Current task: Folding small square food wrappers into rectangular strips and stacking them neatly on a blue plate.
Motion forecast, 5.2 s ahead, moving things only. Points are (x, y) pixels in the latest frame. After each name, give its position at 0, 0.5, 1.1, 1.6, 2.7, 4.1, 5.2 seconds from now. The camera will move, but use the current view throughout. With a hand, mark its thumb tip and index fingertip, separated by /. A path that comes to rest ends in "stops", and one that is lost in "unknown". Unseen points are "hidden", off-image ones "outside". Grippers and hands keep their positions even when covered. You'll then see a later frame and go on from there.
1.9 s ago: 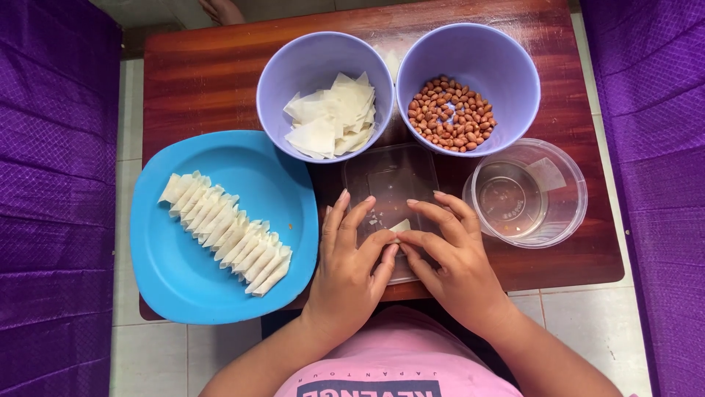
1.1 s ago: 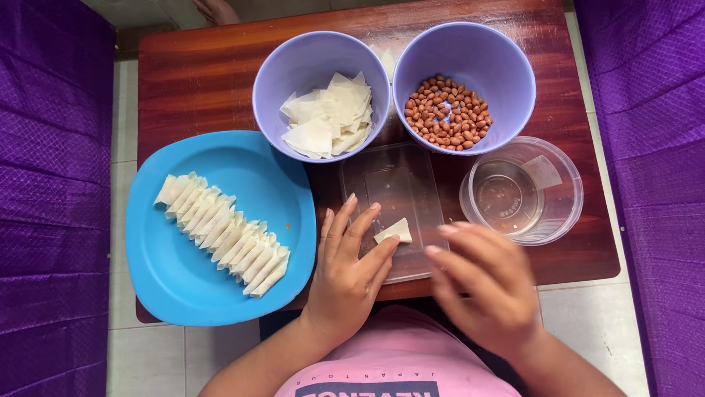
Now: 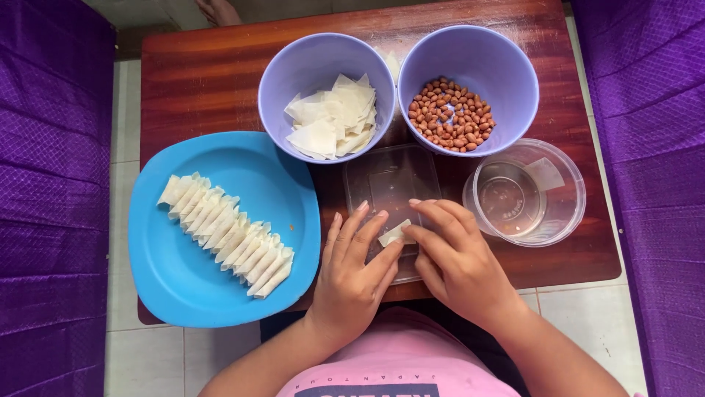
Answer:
left hand: (390, 253)/(401, 241) (392, 252)/(401, 243) (392, 252)/(400, 241) (392, 252)/(400, 241) (393, 251)/(397, 238) (392, 241)/(395, 227) (391, 239)/(394, 228)
right hand: (422, 243)/(408, 232) (428, 242)/(407, 231) (431, 240)/(411, 231) (428, 241)/(407, 222) (408, 244)/(406, 235) (409, 241)/(405, 228) (409, 238)/(405, 227)

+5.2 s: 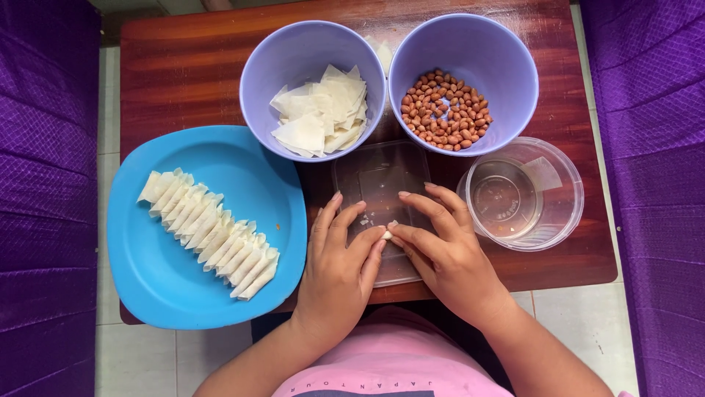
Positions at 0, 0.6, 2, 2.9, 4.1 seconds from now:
small folded white wrapper: (388, 235) (384, 233) (380, 250) (382, 258) hidden
left hand: (379, 241)/(382, 229) (375, 247)/(387, 235) (388, 254)/(388, 242) (393, 262)/(394, 254) (394, 278)/(390, 245)
right hand: (398, 240)/(394, 228) (398, 238)/(393, 221) (400, 260)/(389, 240) (406, 264)/(398, 251) (400, 264)/(394, 250)

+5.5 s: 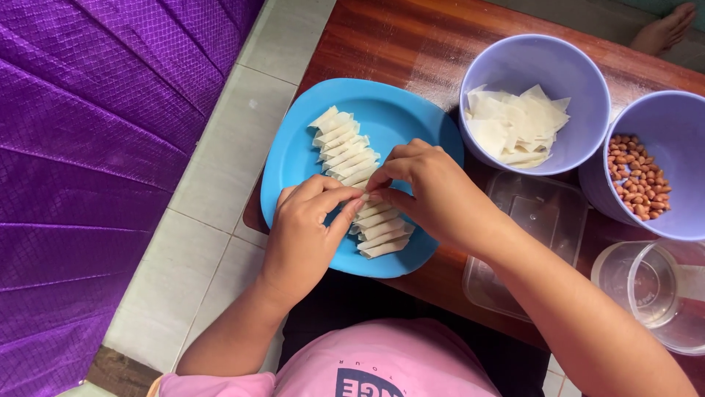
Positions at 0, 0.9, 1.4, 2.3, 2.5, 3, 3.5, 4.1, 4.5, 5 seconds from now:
thin white square wrapper: hidden hidden hidden hidden (557, 106) (529, 111) (543, 97) (540, 118) (543, 102) (569, 100)
left hand: (360, 204)/(361, 191) (427, 174)/(434, 166) (480, 126)/(483, 122) (487, 92)/(488, 101) (479, 115)/(486, 114) (509, 115)/(502, 110) (508, 117)/(521, 94) (513, 112)/(514, 116) (508, 92)/(498, 106) (543, 141)/(568, 72)
right hand: (370, 197)/(368, 195) (546, 175)/(540, 162) (550, 119)/(516, 108) (566, 137)/(543, 126) (552, 131)/(553, 117) (535, 131)/(538, 126) (566, 91)/(549, 108) (573, 115)/(544, 102) (581, 108)/(566, 77) (598, 108)/(569, 82)

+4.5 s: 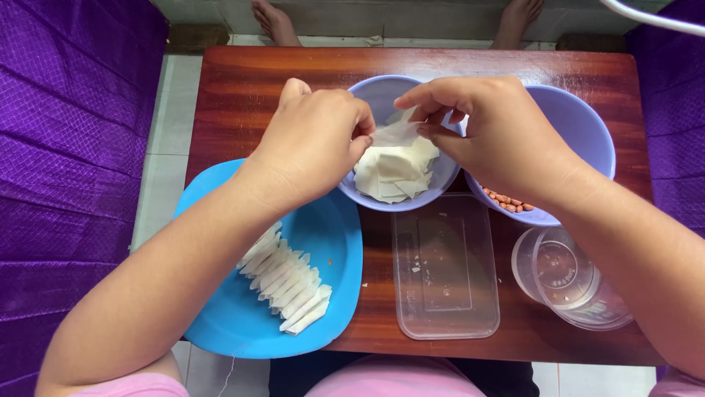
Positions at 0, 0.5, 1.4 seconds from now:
thin white square wrapper: (397, 133) (409, 132) (443, 304)
left hand: (365, 132)/(364, 145) (405, 174)/(404, 103) (418, 315)/(421, 323)
right hand: (428, 132)/(400, 110) (436, 132)/(402, 116) (466, 312)/(457, 299)

